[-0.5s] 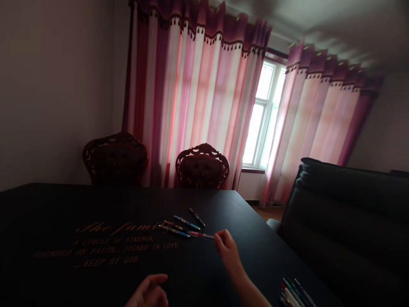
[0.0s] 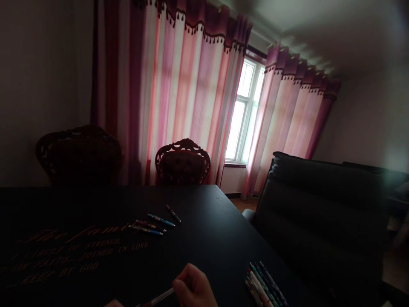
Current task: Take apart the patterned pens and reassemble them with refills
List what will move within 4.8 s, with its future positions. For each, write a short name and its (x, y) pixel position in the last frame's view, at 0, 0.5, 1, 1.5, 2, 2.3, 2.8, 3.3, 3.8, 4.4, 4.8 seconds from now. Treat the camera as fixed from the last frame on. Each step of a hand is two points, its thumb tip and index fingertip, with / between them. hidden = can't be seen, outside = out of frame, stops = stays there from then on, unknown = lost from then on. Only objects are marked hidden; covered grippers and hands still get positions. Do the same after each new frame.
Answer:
red patterned pen with clip: (155, 300) outside (135, 304) (129, 300) (121, 305) (119, 299) (129, 302) stops
red ink refill: hidden hidden hidden (147, 295) (161, 294) outside outside outside outside stops
white pen front section: hidden outside (162, 295) (168, 287) (181, 277) (173, 289) (170, 292) (166, 301) outside outside outside
right hand: (174, 282)/(176, 288) (172, 285)/outside (171, 288)/(172, 304) (178, 283)/(178, 283) (187, 267)/(187, 270) (179, 282)/(178, 281) (179, 281)/(177, 283) (178, 295)/(173, 296) outside (180, 296)/(177, 291) outside

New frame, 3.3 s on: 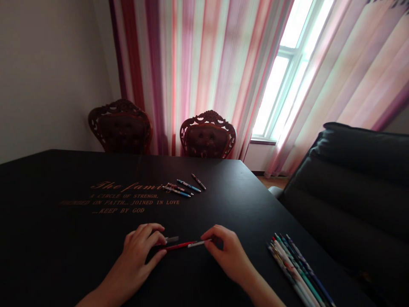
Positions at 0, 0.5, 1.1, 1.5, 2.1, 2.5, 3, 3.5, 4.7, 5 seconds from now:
red ink refill: (178, 246) (181, 245) (181, 245) (181, 245) (181, 245) (181, 245) (181, 245) (181, 245) (177, 235) (178, 237)
white pen front section: (197, 244) (183, 263) (197, 253) (204, 270) (196, 248) (183, 255) (183, 256) (181, 248) (204, 231) (200, 235)
left hand: (163, 251)/(166, 247) (179, 268)/(181, 265) (166, 254)/(169, 246) (163, 255)/(170, 256) (167, 255)/(169, 256) (172, 250)/(172, 252) (175, 257)/(175, 256) (171, 255)/(174, 248) (158, 240)/(158, 240) (161, 242)/(160, 242)
right hand: (207, 242)/(202, 242) (185, 268)/(185, 263) (208, 243)/(206, 239) (213, 259)/(211, 252) (204, 255)/(206, 256) (193, 260)/(196, 261) (193, 262)/(190, 255) (194, 247)/(193, 250) (213, 232)/(213, 230) (211, 235)/(211, 233)

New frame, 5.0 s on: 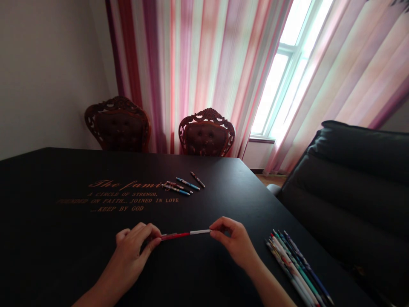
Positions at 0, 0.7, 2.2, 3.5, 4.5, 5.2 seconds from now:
red patterned pen with clip: (166, 238) (162, 238) (166, 232) (176, 242) (168, 240) (168, 239)
red ink refill: (178, 235) (180, 232) (187, 228) hidden hidden hidden
white pen front section: (200, 232) (198, 231) (206, 226) (196, 237) (194, 240) (194, 239)
left hand: (160, 240)/(160, 239) (160, 243)/(164, 230) (158, 233)/(159, 233) (168, 244)/(169, 249) (167, 238)/(167, 238) (162, 244)/(163, 239)
right hand: (211, 233)/(210, 231) (207, 234)/(209, 232) (216, 228)/(216, 226) (205, 238)/(207, 235) (203, 241)/(204, 239) (204, 231)/(203, 249)

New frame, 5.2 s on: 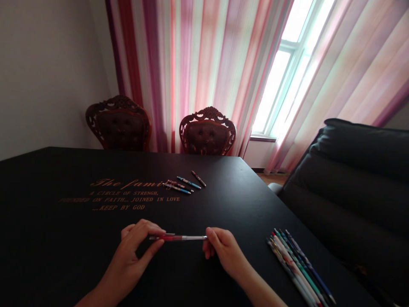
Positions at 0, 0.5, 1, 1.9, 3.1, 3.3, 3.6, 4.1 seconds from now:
red patterned pen with clip: (169, 238) (169, 235) (169, 238) (169, 241) (300, 250) stops
left hand: (163, 242)/(164, 238) (155, 223)/(171, 227) (155, 225)/(167, 235) (165, 236)/(167, 242) unknown
right hand: (205, 230)/(204, 248) (201, 238)/(202, 238) (199, 243)/(200, 242) (198, 247)/(199, 247) (335, 286)/(335, 286) (321, 280)/(332, 270) (315, 305)/(351, 272) (313, 303)/(335, 261)

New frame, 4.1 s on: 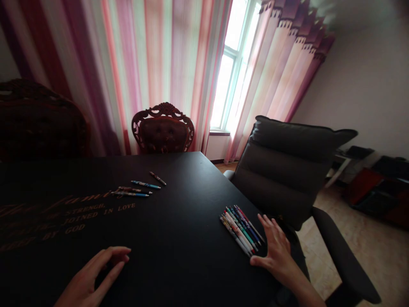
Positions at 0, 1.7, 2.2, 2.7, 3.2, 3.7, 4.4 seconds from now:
blue patterned pen with clip: (142, 184) hidden hidden (120, 247) (120, 247) (111, 245) (118, 256)
dark ink refill: hidden hidden hidden hidden hidden (144, 236) (120, 249)
blue rubber pen grip: (154, 187) hidden hidden (143, 239) (152, 236) (167, 221) (150, 238)
white pen tip tube: hidden hidden hidden hidden (142, 240) (172, 213) (159, 229)

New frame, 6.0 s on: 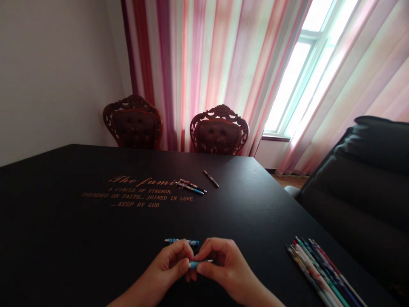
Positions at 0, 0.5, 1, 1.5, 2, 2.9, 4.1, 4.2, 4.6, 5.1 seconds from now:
blue rubber pen grip: (194, 264) (197, 257) (195, 252) (172, 222) (192, 257) (186, 236) (193, 251) (193, 252) (193, 256) (202, 241)
white pen tip tube: (206, 261) (207, 258) (213, 238) (218, 222) (210, 236) (206, 232) (200, 249) (200, 250) (205, 245) (211, 240)
left hand: (193, 261)/(193, 267) (194, 254)/(194, 257) (192, 250)/(186, 255) (174, 227)/(171, 232) (185, 257)/(189, 258) (183, 239)/(184, 242) (188, 254)/(187, 253) (189, 254)/(187, 254) (188, 257)/(188, 258) (187, 256)/(185, 252)
right hand: (197, 272)/(198, 264) (192, 263)/(198, 261) (201, 249)/(210, 265) (224, 226)/(228, 241) (220, 233)/(218, 235) (217, 238)/(215, 238) (204, 250)/(206, 252) (203, 252)/(205, 254) (199, 257)/(200, 259) (209, 243)/(207, 241)

